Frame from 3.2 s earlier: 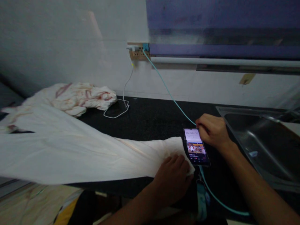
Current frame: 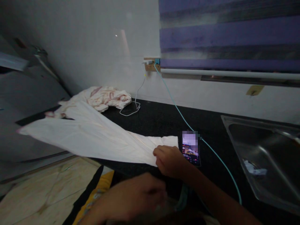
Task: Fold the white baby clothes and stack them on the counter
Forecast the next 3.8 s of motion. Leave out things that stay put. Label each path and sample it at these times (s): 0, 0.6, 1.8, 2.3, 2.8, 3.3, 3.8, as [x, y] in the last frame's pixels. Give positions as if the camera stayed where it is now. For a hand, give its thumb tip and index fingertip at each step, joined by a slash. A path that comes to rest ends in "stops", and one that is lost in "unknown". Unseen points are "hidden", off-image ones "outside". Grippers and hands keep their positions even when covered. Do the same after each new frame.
left hand: [161, 183]/[159, 190] [156, 158]/[156, 159] [139, 159]/[140, 159] [130, 155]/[128, 158] [120, 163]/[126, 152] [118, 147]/[123, 140] [114, 151]/[117, 148]
right hand: [159, 160]/[157, 159] [162, 156]/[161, 155] [154, 155]/[162, 144] [152, 165]/[162, 143] [152, 166]/[164, 145] stops

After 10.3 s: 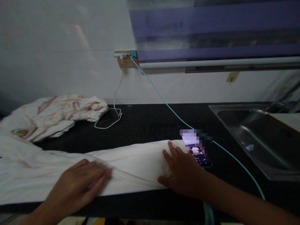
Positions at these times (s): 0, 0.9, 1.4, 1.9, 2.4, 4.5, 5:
white baby pants: [73, 169] [75, 172] [74, 176] [78, 173] [63, 178] [68, 174] [67, 176]
left hand: [104, 174]/[106, 175] [108, 191]/[115, 187] unknown
right hand: [159, 182]/[163, 153] [158, 183]/[162, 152] [158, 188]/[162, 153] [160, 191]/[162, 153] [160, 192]/[161, 155] [116, 169]/[118, 153] [111, 178]/[118, 150]

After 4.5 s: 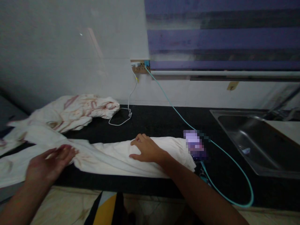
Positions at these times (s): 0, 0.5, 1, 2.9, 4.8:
white baby pants: [96, 157] [95, 159] [96, 156] [102, 150] [93, 157]
right hand: [130, 158]/[131, 145] [127, 164]/[131, 143] [117, 177]/[121, 156] [124, 166]/[127, 149] [128, 168]/[123, 152]

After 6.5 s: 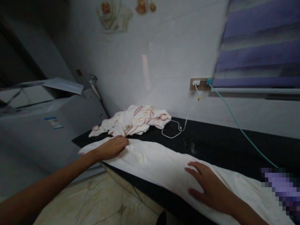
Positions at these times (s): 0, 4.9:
white baby pants: [162, 166] [151, 165]
left hand: [125, 148]/[128, 149] [88, 132]/[91, 132]

